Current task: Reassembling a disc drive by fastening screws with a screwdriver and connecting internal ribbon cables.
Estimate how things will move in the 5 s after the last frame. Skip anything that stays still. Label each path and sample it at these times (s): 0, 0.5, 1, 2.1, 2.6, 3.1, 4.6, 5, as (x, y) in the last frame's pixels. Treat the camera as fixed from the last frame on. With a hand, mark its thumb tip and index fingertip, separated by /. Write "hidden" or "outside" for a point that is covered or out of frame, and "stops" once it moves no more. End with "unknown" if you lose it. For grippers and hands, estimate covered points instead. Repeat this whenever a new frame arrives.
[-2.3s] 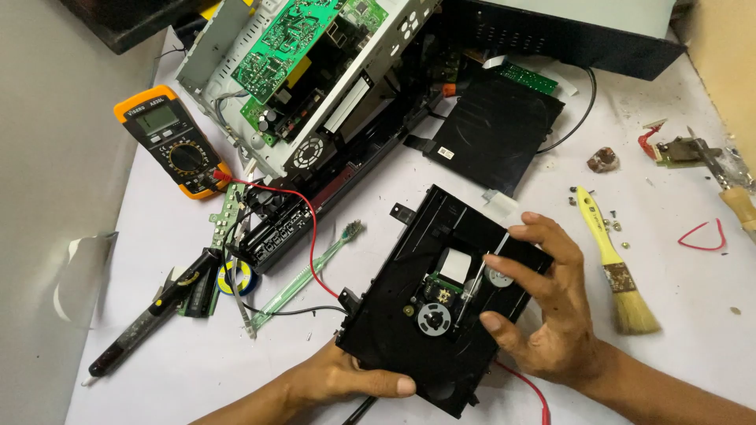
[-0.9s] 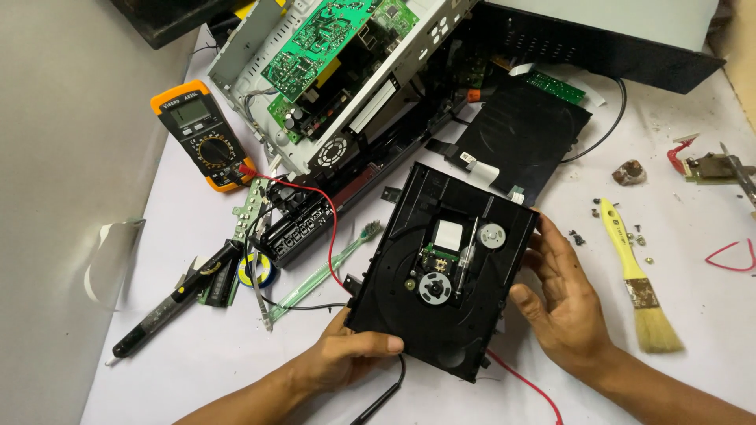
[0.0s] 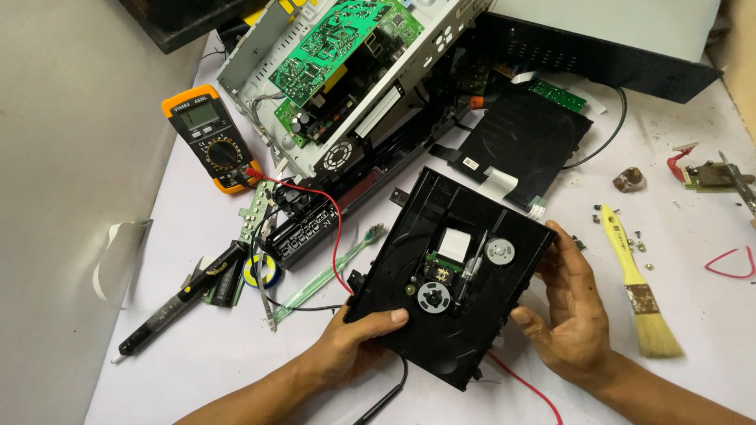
black disc drive mechanism: (449, 277) (451, 278) (456, 277) (479, 329) (469, 344) (472, 341) (467, 333) (467, 334)
screwdriver with clear handle and red collar: hidden hidden hidden hidden (505, 254) (536, 256) (473, 243) (473, 246)
left hand: (404, 317)/(418, 299) (408, 319)/(424, 296) (399, 322)/(417, 292) (406, 302)/(405, 334) (409, 313)/(391, 328) (416, 318)/(400, 314) (410, 310)/(402, 261) (408, 310)/(402, 264)
right hand: (518, 312)/(557, 227) (521, 310)/(556, 226) (527, 300)/(555, 222) (540, 277)/(521, 239) (521, 290)/(507, 256) (543, 274)/(542, 252) (478, 242)/(490, 229) (481, 246)/(489, 234)

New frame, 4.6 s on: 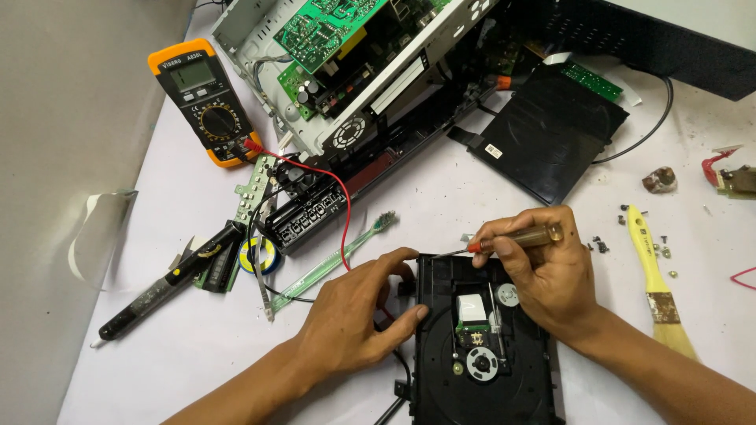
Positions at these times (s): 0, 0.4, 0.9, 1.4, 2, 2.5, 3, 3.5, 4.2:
black disc drive mechanism: (482, 340) (483, 342) (484, 343) (483, 343) (483, 343) (483, 351) (486, 352) (495, 357) (494, 339)
screwdriver with clear handle and red collar: (496, 243) (495, 246) (507, 239) (499, 255) (495, 259) (564, 246) (625, 303) (597, 313) (609, 288)
left hand: (421, 311)/(414, 257) (419, 311)/(414, 260) (420, 311)/(415, 258) (422, 312)/(415, 259) (421, 314)/(416, 259) (419, 312)/(415, 258) (422, 313)/(421, 263) outside/(464, 311) (425, 411)/(463, 320)
right hand: (502, 243)/(516, 229) (505, 248)/(514, 235) (519, 236)/(509, 226) (486, 269)/(505, 247) (482, 274)/(499, 252) (556, 240)/(552, 233) (621, 304)/(614, 290) (566, 334)/(590, 300) (588, 292)/(593, 282)

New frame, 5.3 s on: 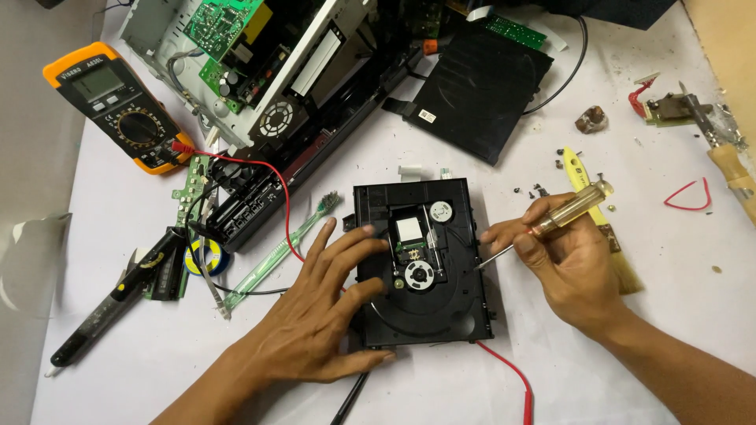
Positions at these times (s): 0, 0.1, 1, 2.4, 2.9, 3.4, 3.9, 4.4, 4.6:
screwdriver with clear handle and red collar: (543, 227) (536, 233) (536, 251) (533, 239) (531, 241) (493, 233) (489, 239) (497, 233) (502, 234)
left hand: (397, 358)/(385, 289) (395, 355)/(380, 290) (400, 348)/(372, 323) (402, 330)/(387, 347) (402, 334)/(385, 351) (399, 335)/(381, 351) stops
right hand: (519, 235)/(528, 225) (512, 241)/(524, 229) (500, 262)/(520, 245) (503, 247)/(517, 234) (498, 251)/(517, 235) (463, 244)/(476, 233) (458, 255)/(475, 236) (470, 244)/(487, 231) (477, 243)/(490, 233)

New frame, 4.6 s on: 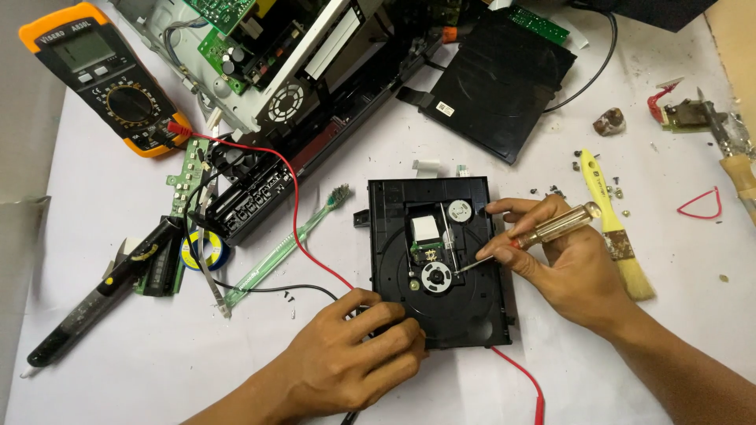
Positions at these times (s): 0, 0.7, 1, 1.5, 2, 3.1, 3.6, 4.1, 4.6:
screwdriver with clear handle and red collar: (528, 238) (519, 280) (507, 309) (506, 325) (526, 299) (507, 212) (484, 222) (480, 218) (537, 252)
right hand: (500, 247)/(514, 236) (478, 291)/(497, 274) (456, 301)/(487, 302) (461, 310)/(494, 319) (482, 298)/(500, 291) (470, 221)/(474, 202) (448, 219)/(460, 209) (446, 214)/(459, 208) (498, 255)/(511, 240)

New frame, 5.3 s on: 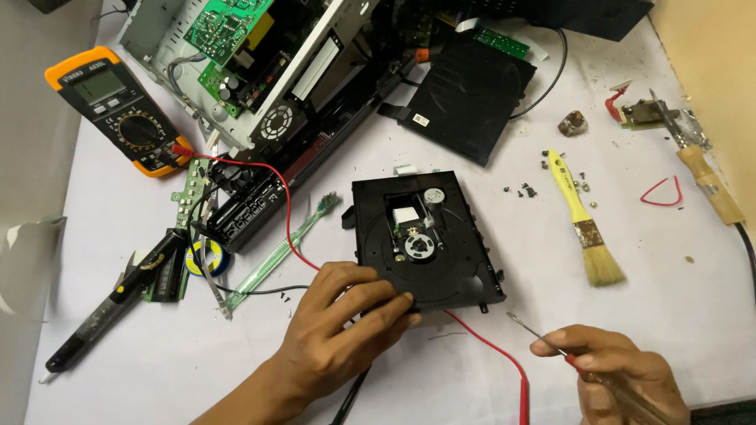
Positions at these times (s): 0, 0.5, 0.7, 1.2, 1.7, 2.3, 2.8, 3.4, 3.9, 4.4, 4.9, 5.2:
black disc drive mechanism: (422, 242) (420, 234) (422, 237) (418, 246) (425, 244) (418, 235) (414, 229) (408, 246) (414, 255) (421, 249) (427, 254) (427, 247)
screwdriver with clear handle and red collar: (587, 371) (560, 374) (545, 371) (556, 374) (611, 360) (572, 358) (569, 355) (599, 361) (608, 355) (569, 368) (557, 373) (557, 372)
left hand: (417, 311)/(405, 301) (406, 290)/(397, 279) (415, 299)/(405, 286) (409, 315)/(428, 303) (385, 291)/(382, 261) (378, 273)/(363, 245) (374, 254)/(349, 229) (337, 259)/(315, 226) (294, 217)/(303, 194) (312, 208)/(322, 192) (318, 212)/(331, 198) (320, 211)/(336, 199)
right hand: (584, 396)/(578, 363) (570, 390)/(549, 361) (549, 387)/(531, 355) (561, 380)/(546, 352) (628, 375)/(625, 345) (567, 359)/(600, 343) (577, 369)/(592, 344) (604, 362)/(628, 373) (612, 357)/(615, 369) (590, 364)/(575, 354) (565, 405)/(581, 389) (570, 396)/(572, 366)

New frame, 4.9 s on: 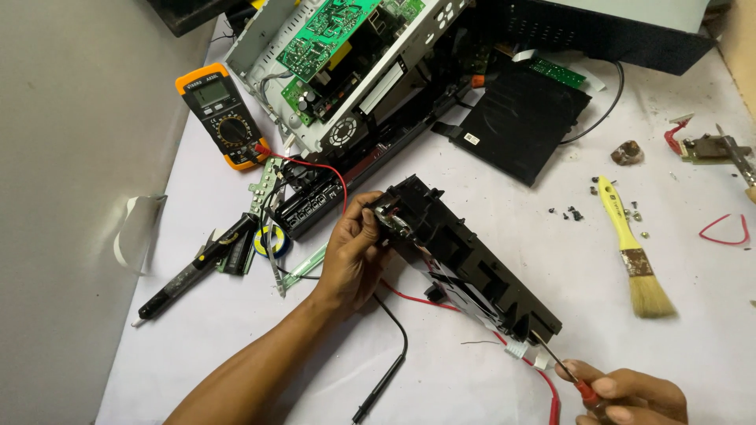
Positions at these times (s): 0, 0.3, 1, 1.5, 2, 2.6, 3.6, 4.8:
black disc drive mechanism: (467, 260) (468, 254) (462, 275) (458, 270) (453, 266) stops
screwdriver with clear handle and red collar: (591, 398) (592, 399) (619, 391) (588, 336) (523, 253) (519, 281) (537, 266) (499, 239)
left hand: (372, 210)/(384, 200) (374, 210)/(388, 202) (393, 223)/(391, 234) (404, 236)/(390, 232) (416, 274)/(396, 234) (414, 284)/(398, 239) (422, 295)/(402, 245) (419, 281)/(397, 241)
right hand: outside/(615, 416) outside/(608, 394) (632, 412)/(638, 383) (577, 359)/(571, 343) (524, 270)/(542, 244) (524, 290)/(536, 273) (552, 270)/(558, 256) (509, 251)/(501, 227)

